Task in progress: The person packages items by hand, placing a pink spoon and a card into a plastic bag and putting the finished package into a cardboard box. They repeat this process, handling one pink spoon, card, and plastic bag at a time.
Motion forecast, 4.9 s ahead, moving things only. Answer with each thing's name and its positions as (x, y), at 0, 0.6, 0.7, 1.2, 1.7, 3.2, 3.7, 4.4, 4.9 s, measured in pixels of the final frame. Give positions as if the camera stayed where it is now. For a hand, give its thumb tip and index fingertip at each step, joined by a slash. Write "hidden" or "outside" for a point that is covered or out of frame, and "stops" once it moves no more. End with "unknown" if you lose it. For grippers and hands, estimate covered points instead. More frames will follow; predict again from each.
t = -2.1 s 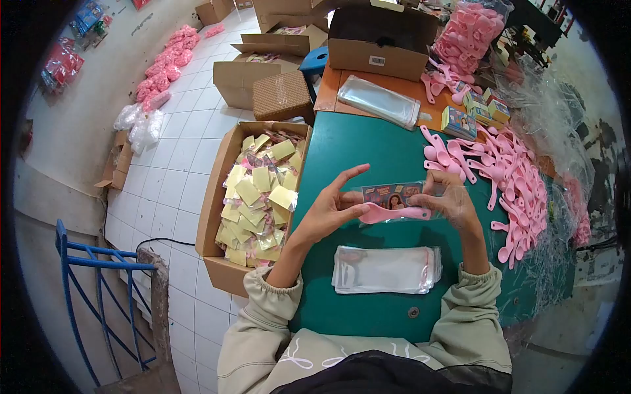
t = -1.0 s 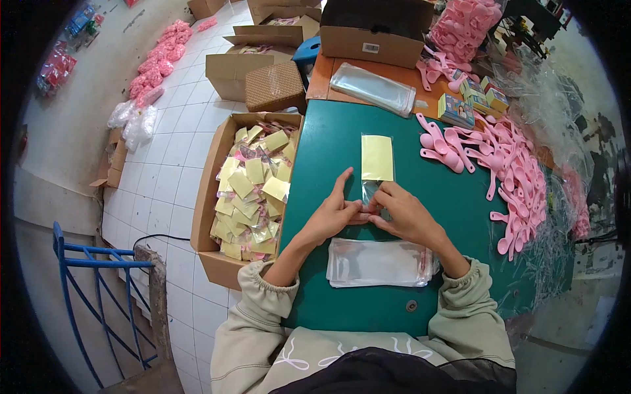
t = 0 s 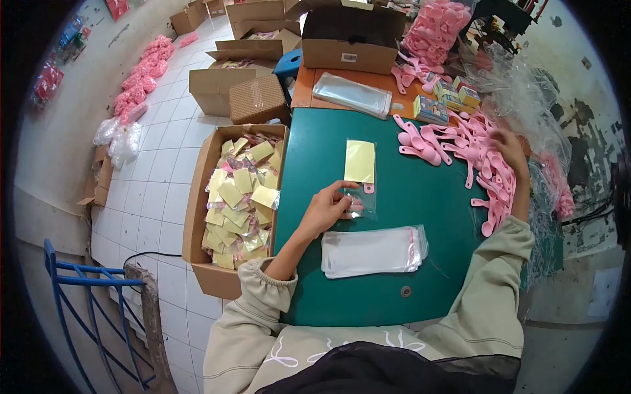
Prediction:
left hand: (351, 199)/(356, 186) (349, 202)/(356, 195) (352, 205)/(354, 198) (351, 199)/(347, 195) (350, 196)/(344, 194) (250, 200)/(246, 184) (242, 214)/(238, 200) (392, 241)/(390, 224) (382, 224)/(382, 212)
right hand: (490, 139)/(491, 137) (381, 200)/(382, 192) (382, 202)/(383, 196) (381, 197)/(381, 196) (379, 191)/(383, 187) (489, 222)/(490, 215) (460, 248)/(464, 244) (406, 131)/(405, 124) (428, 150)/(426, 139)

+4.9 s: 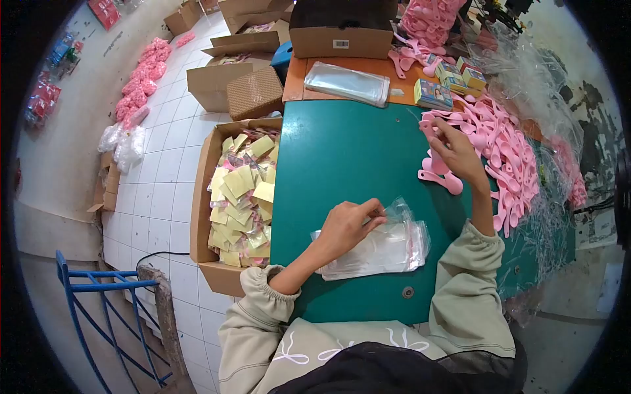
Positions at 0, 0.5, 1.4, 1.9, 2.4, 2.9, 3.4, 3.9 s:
pink plastic spoon: (433, 145) (409, 215) (390, 169) (389, 172) (365, 191) (338, 195) (333, 199) (332, 214)
clear plastic bag: (375, 229) (374, 233) (368, 207) (368, 206) (365, 201) (356, 172) (350, 175) (360, 190)
picture card with yellow back: hidden hidden hidden hidden hidden hidden (438, 90) (388, 179)
left hand: (381, 223)/(380, 210) (379, 217)/(377, 214) (365, 205)/(365, 194) (360, 200)/(361, 187) (355, 185)/(366, 183) (341, 157)/(356, 162) (337, 161)/(351, 165) (345, 183)/(356, 188)
right hand: (430, 140)/(427, 128) (408, 198)/(407, 184) (411, 143)/(420, 133) (409, 146)/(418, 137) (382, 168)/(391, 154) (419, 114)/(393, 121) (456, 87)/(463, 85) (414, 169)/(414, 163)

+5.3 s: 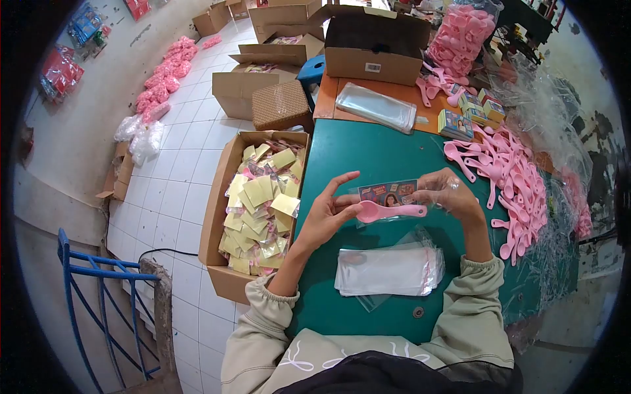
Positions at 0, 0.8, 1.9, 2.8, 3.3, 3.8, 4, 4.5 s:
pink plastic spoon: (390, 212) hidden (385, 203) (393, 198) (387, 202) stops
clear plastic bag: (396, 200) (379, 185) (375, 192) (384, 194) (375, 186) stops
picture card with yellow back: (388, 194) (378, 173) (375, 181) (379, 180) (373, 181) stops
left hand: (362, 208)/(356, 173) (364, 214)/(357, 187) (365, 217)/(364, 199) (361, 215)/(362, 190) (370, 213)/(365, 208) (371, 205)/(361, 198) (370, 207)/(365, 201) (367, 210)/(366, 186)
right hand: (413, 198)/(416, 196) (378, 230)/(377, 219) (472, 207)/(474, 200) (402, 213)/(404, 205) (395, 208)/(395, 205) (396, 199)/(398, 199) (394, 200)/(396, 199) (393, 203)/(389, 184)

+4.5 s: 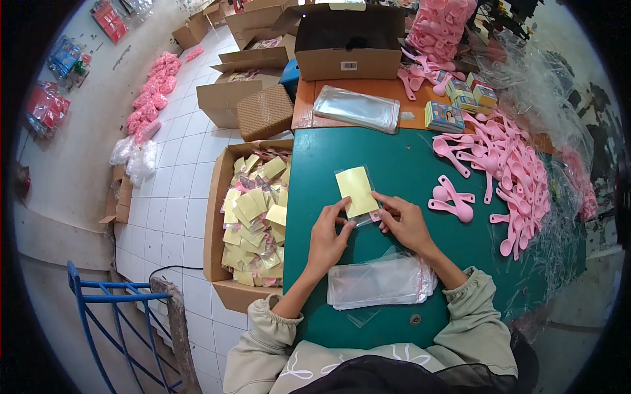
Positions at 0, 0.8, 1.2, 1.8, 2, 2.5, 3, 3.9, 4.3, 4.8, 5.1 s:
pink plastic spoon: (456, 197) (462, 194) (433, 211) (406, 222) (405, 222) (386, 231) (345, 233) (350, 249) (370, 252) (374, 230) (383, 224)
clear plastic bag: hidden (383, 276) (381, 251) (381, 250) (380, 250) (387, 229) (364, 211) (379, 231) (390, 242) (385, 217) (390, 213)
picture card with yellow back: hidden hidden hidden hidden hidden hidden (443, 112) (398, 219) (394, 233) (381, 209) (379, 205)
left hand: (353, 223)/(349, 199) (391, 259)/(376, 248) (386, 243)/(382, 231) (383, 240)/(382, 223) (381, 237)/(381, 219) (377, 225)/(390, 229) (342, 195)/(363, 198) (364, 222)/(371, 227) (378, 230)/(380, 207) (355, 225)/(353, 199) (354, 224)/(348, 192)
right hand: (380, 213)/(375, 192) (458, 182)/(460, 176) (445, 190)/(444, 180) (422, 203)/(426, 191) (422, 204)/(428, 190) (414, 210)/(417, 199) (456, 112)/(464, 111) (415, 218)/(419, 208) (402, 240)/(399, 227) (401, 217)/(408, 214) (404, 215)/(415, 214)

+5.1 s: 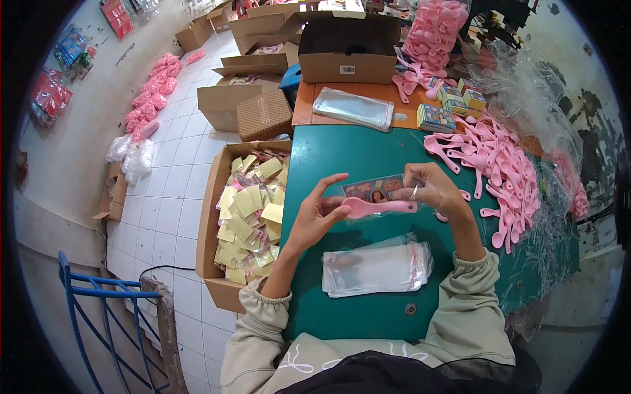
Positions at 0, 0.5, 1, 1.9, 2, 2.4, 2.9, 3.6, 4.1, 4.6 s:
clear plastic bag: (385, 196) (386, 196) (367, 197) (367, 190) (366, 190) (364, 197) (362, 203) (362, 202) (363, 206) (358, 200)
picture card with yellow back: (374, 190) (373, 191) (365, 188) (365, 182) (365, 182) (363, 191) (362, 193) (361, 192) (361, 196) (357, 197)
left hand: (350, 206)/(345, 178) (346, 202)/(340, 177) (349, 214)/(337, 192) (341, 217)/(338, 203) (341, 217)/(338, 203) (354, 226)/(345, 201) (351, 228)/(342, 203) (352, 225)/(359, 220) (354, 232)/(352, 223) (353, 227)/(345, 226)
right hand: (398, 196)/(408, 196) (403, 197)/(398, 191) (358, 244)/(360, 217) (362, 229)/(363, 220) (363, 227)/(363, 221) (359, 245)/(362, 242) (396, 233)/(400, 227) (411, 232)/(416, 195) (384, 226)/(387, 219) (380, 214)/(382, 215)

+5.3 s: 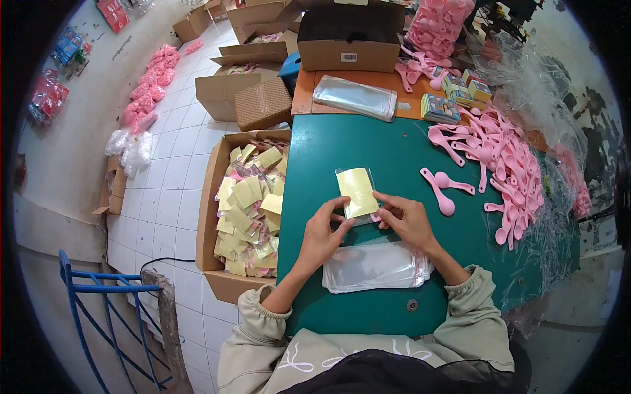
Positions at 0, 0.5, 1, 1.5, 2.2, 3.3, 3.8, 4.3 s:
pink plastic spoon: (438, 191) (432, 185) (424, 206) (415, 195) (390, 211) (344, 230) (339, 241) (367, 249)
clear plastic bag: hidden (373, 256) (369, 252) (371, 223) (386, 215) (370, 209) (367, 218) (382, 240)
picture card with yellow back: hidden hidden hidden hidden (439, 107) (431, 109) (400, 200) (386, 233)
left hand: (353, 221)/(347, 200) (293, 207)/(283, 192) (385, 234)/(380, 225) (368, 217)/(365, 208) (373, 217)/(380, 219) (355, 196)/(371, 203) (355, 208)/(369, 215) (379, 230)/(385, 209)
right hand: (381, 212)/(376, 197) (429, 185)/(430, 166) (435, 189)/(432, 170) (435, 176)/(435, 168) (412, 193)/(419, 183) (451, 119)/(448, 111) (434, 194)/(428, 184) (397, 240)/(399, 228)

